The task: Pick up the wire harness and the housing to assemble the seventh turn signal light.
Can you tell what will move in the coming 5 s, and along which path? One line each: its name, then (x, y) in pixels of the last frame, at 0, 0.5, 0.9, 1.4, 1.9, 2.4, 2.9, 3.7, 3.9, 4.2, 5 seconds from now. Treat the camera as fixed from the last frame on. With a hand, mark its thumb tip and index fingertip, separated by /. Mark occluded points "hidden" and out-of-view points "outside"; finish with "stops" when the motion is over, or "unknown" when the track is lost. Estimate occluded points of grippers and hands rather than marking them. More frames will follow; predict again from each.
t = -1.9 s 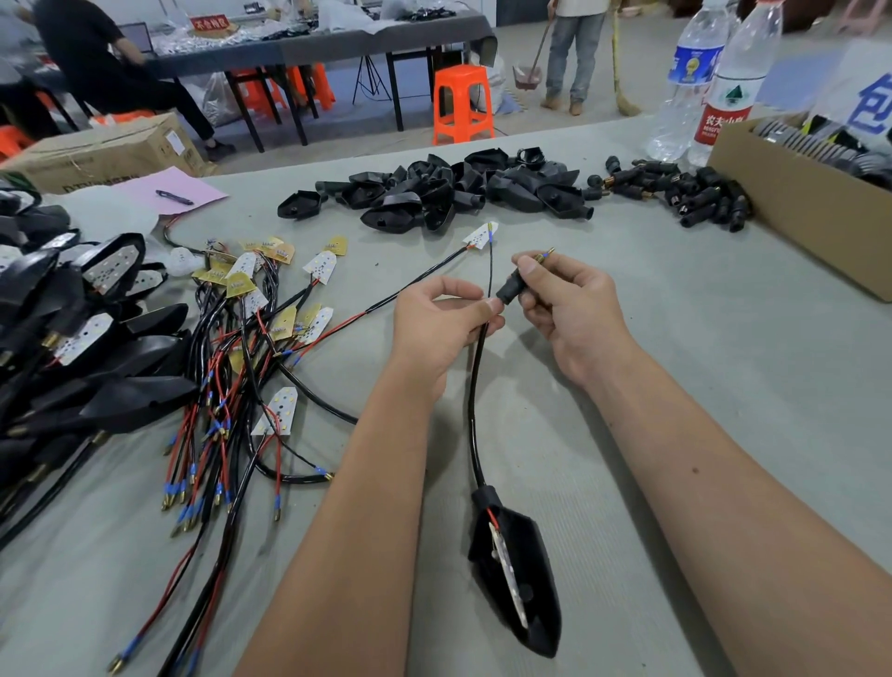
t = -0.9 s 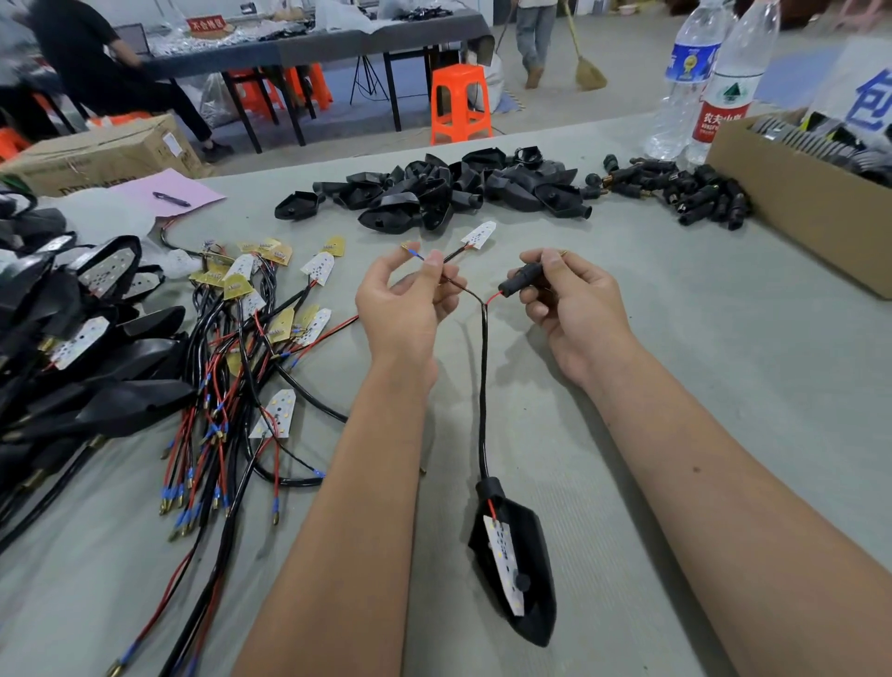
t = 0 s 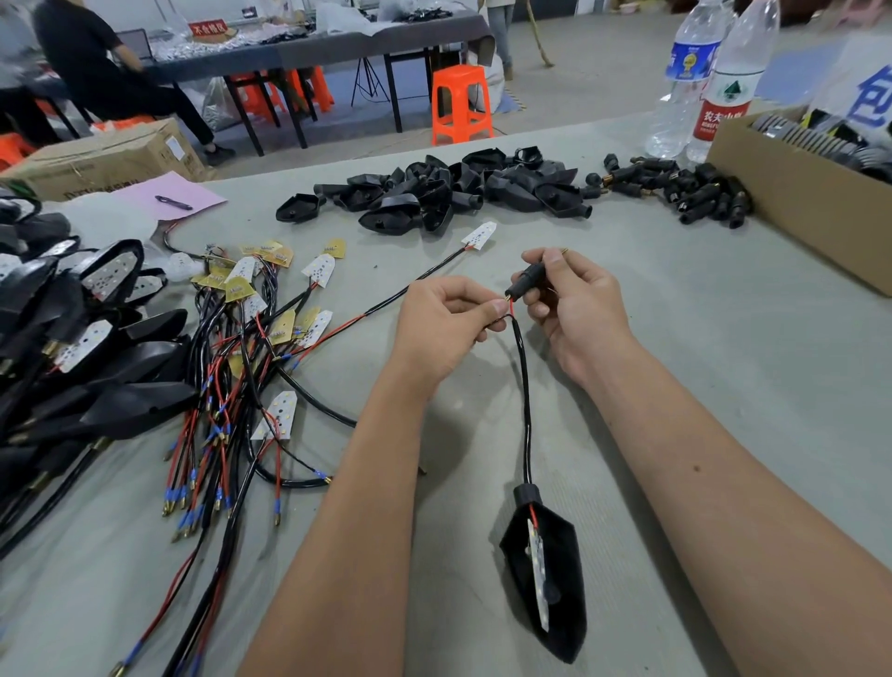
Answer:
black turn signal housing: (548, 575) (585, 575) (583, 571) (583, 566) (583, 567) (586, 560) (587, 562) (583, 557) (563, 562) (565, 566) (560, 554)
wire harness with white LED board: (527, 412) (527, 413) (527, 411) (537, 404) (530, 405) (526, 402) (531, 402) (535, 402) (536, 401) (534, 402) (513, 400)
left hand: (502, 311)/(502, 312) (498, 312)/(499, 315) (501, 306)/(499, 306) (492, 315)/(486, 301) (493, 313)/(478, 307) (496, 291)/(487, 304) (498, 295)/(503, 300) (501, 305)/(503, 312) (503, 302)/(503, 313) (494, 309)/(512, 315) (526, 325)/(518, 314)
right hand: (547, 256)/(525, 264) (543, 256)/(520, 265) (548, 254)/(525, 264) (557, 252)/(534, 260) (550, 252)/(529, 260) (556, 250)/(535, 255) (551, 251)/(530, 256) (554, 249)/(535, 252) (549, 249)/(530, 254) (540, 251)/(529, 265) (554, 248)/(549, 259)

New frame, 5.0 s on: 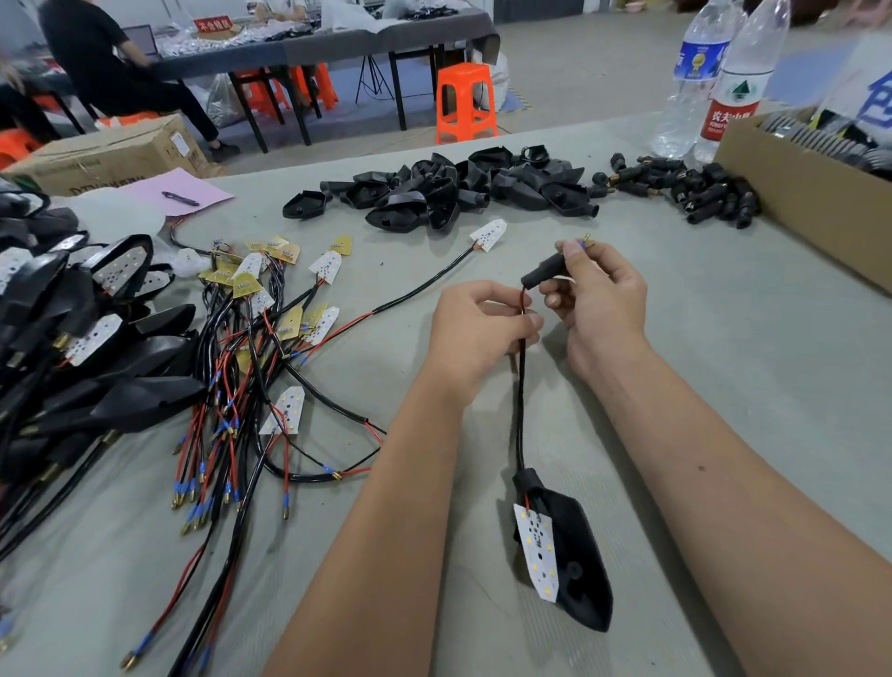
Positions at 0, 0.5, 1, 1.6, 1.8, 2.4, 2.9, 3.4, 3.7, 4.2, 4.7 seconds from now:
black turn signal housing: (566, 551) (546, 537) (542, 543) (530, 517) (528, 499) (471, 436) (449, 421) (456, 401) (461, 390) (478, 393) (466, 377)
wire harness with white LED board: (520, 398) (488, 385) (497, 390) (498, 370) (495, 352) (512, 308) (527, 282) (559, 268) (573, 255) (584, 251) (577, 258)
black rubber mounting stem: (545, 271) (543, 296) (558, 312) (539, 305) (526, 292) (543, 285) (531, 279) (527, 285) (525, 283) (524, 297) (509, 295)
left hand: (533, 324)/(526, 312) (524, 335)/(513, 321) (541, 348)/(534, 328) (527, 322)/(529, 324) (518, 313)/(518, 312) (506, 325)/(504, 331) (491, 316)/(489, 321) (487, 325)/(488, 318) (489, 314)/(492, 312) (512, 314)/(512, 329) (482, 278)/(497, 317)
right hand: (562, 246)/(557, 258) (593, 244)/(577, 262) (618, 244)/(606, 260) (600, 240)/(583, 256) (545, 254)/(534, 274) (605, 257)/(592, 262) (564, 253)/(562, 257) (583, 247)/(577, 262) (567, 251)/(565, 254) (562, 251)/(573, 254) (545, 265)/(553, 259)

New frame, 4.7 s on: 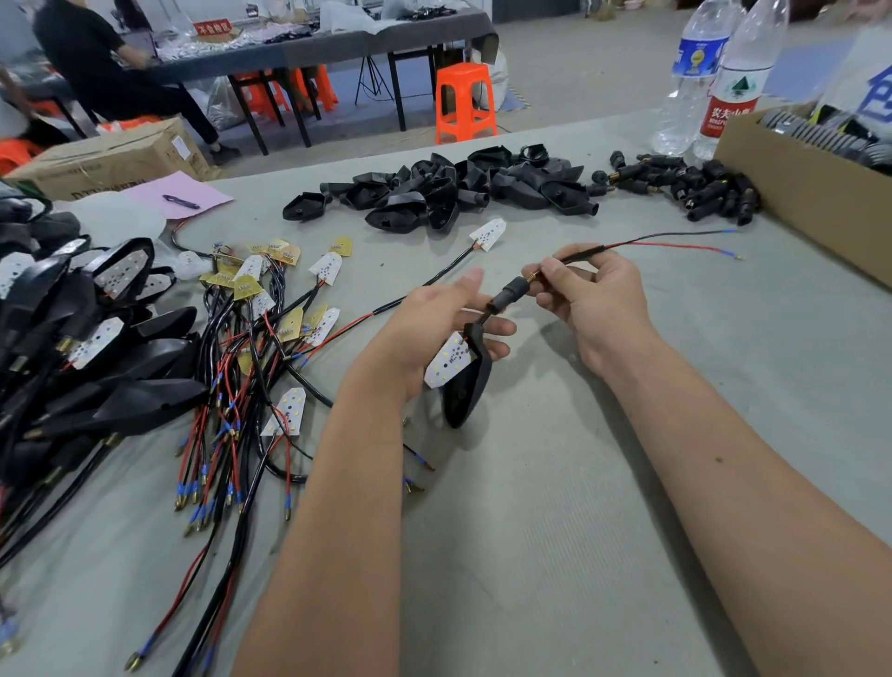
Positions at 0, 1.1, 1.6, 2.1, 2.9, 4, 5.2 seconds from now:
black turn signal housing: (467, 377) (462, 318) (460, 305) (465, 303) (464, 310) (477, 306) (474, 290)
wire harness with white LED board: (577, 257) (586, 241) (599, 251) (610, 253) (598, 258) (610, 260) (628, 262)
black rubber mounting stem: (509, 295) (512, 285) (516, 288) (525, 284) (512, 290) (524, 283) (524, 274)
left hand: (481, 277)/(497, 316) (483, 313)/(486, 309) (491, 317)/(491, 299) (504, 296)/(494, 304) (493, 321)/(483, 305) (477, 312)/(464, 302) (451, 296)/(445, 296)
right hand: (545, 264)/(553, 258) (546, 255)/(546, 257) (541, 260)/(544, 268) (543, 261)/(551, 273) (525, 273)/(543, 278) (539, 263)/(555, 272) (555, 253)/(567, 263)

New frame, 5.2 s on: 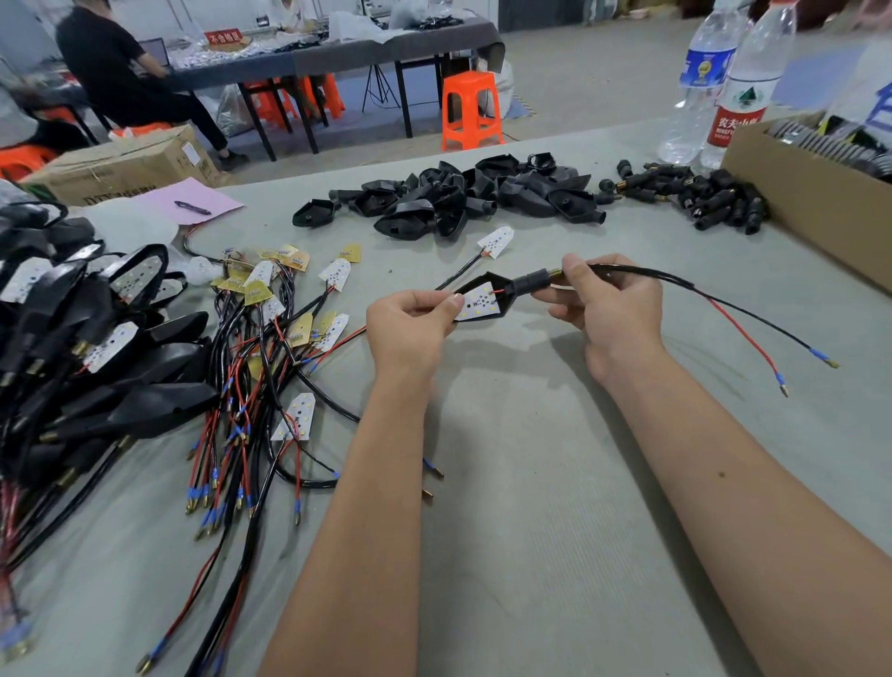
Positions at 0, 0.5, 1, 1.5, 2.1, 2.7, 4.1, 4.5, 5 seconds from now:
left hand: (459, 303)/(454, 303) (449, 301)/(446, 300) (441, 300)/(444, 300) (447, 291)/(438, 300) (442, 299)/(424, 293) (464, 294)/(457, 295) (448, 301)/(460, 305) (458, 295)/(449, 302) (450, 300)/(438, 304)
right hand: (563, 262)/(576, 271) (574, 254)/(577, 271) (557, 259)/(562, 271) (537, 274)/(539, 263) (528, 282)/(531, 272) (544, 272)/(539, 266) (549, 270)/(554, 267) (547, 275)/(552, 273) (534, 278)/(531, 269)

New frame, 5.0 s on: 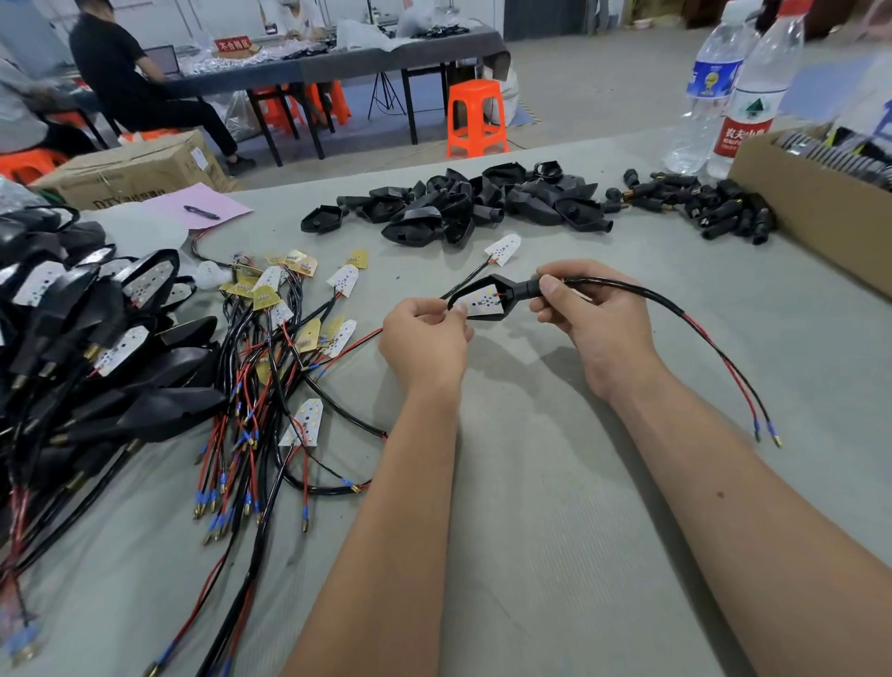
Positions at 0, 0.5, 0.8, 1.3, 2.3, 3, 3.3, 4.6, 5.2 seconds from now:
black turn signal housing: (482, 297) (482, 292) (484, 294) (488, 295) (494, 294) (490, 303) (492, 299) (482, 317) (341, 234)
wire harness with white LED board: (641, 290) (641, 293) (642, 293) (643, 296) (661, 286) (656, 281) (656, 283) (633, 330) (346, 366)
black rubber mounting stem: (531, 289) (530, 286) (531, 287) (533, 289) (546, 282) (546, 287) (549, 285) (534, 314) (354, 273)
left hand: (457, 307)/(446, 311) (459, 306)/(449, 309) (463, 305)/(452, 308) (467, 308)/(457, 308) (470, 294)/(467, 300) (489, 305)/(485, 294) (483, 303)/(488, 295) (473, 319)/(468, 314) (340, 325)/(359, 334)
right hand: (542, 287)/(540, 277) (543, 284)/(541, 274) (544, 285)/(542, 275) (541, 288)/(548, 275) (562, 273)/(560, 274) (560, 276)/(558, 281) (564, 274)/(562, 279) (545, 274)/(552, 295) (331, 273)/(366, 243)

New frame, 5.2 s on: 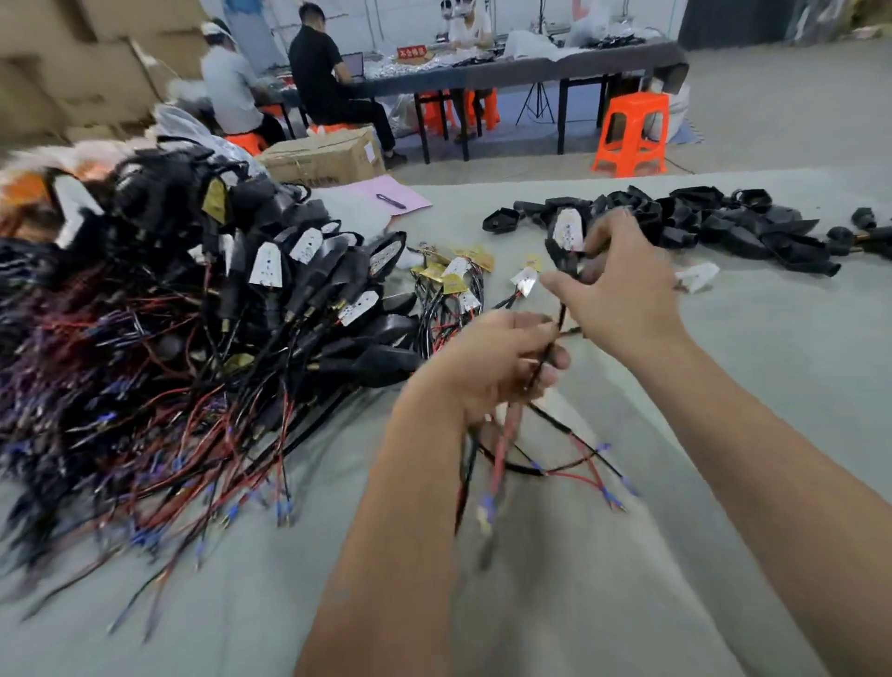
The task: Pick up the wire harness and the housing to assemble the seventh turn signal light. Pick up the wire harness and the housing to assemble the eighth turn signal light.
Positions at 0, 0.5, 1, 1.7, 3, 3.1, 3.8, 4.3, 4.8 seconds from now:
black turn signal housing: (566, 240) (283, 240) (286, 243) hidden hidden hidden hidden hidden hidden
wire harness with white LED board: (542, 360) (283, 383) hidden hidden hidden hidden hidden hidden hidden
black rubber mounting stem: (569, 278) (286, 294) (288, 289) hidden hidden hidden hidden hidden hidden
black turn signal housing: (639, 244) (639, 244) (639, 244) (639, 244) (660, 255) (669, 263) (672, 355) (662, 343) (664, 342)
wire harness with white LED board: (574, 331) (574, 331) (574, 331) (574, 331) (745, 399) (733, 394) (769, 371) (786, 337) (840, 337)
left hand: (549, 323)/(558, 333) (248, 330)/(259, 310) (296, 318)/(292, 308) (344, 276)/(346, 261) (666, 277)/(648, 281) (673, 275)/(651, 284) (693, 361)/(652, 323) (648, 330)/(662, 337) (642, 332)/(666, 344)
right hand: (547, 274)/(587, 252) (299, 273)/(301, 239) (340, 324)/(368, 326) (445, 332)/(447, 341) (755, 318)/(747, 302) (736, 314)/(746, 299) (781, 319)/(766, 345) (804, 318)/(797, 325) (803, 334)/(839, 330)

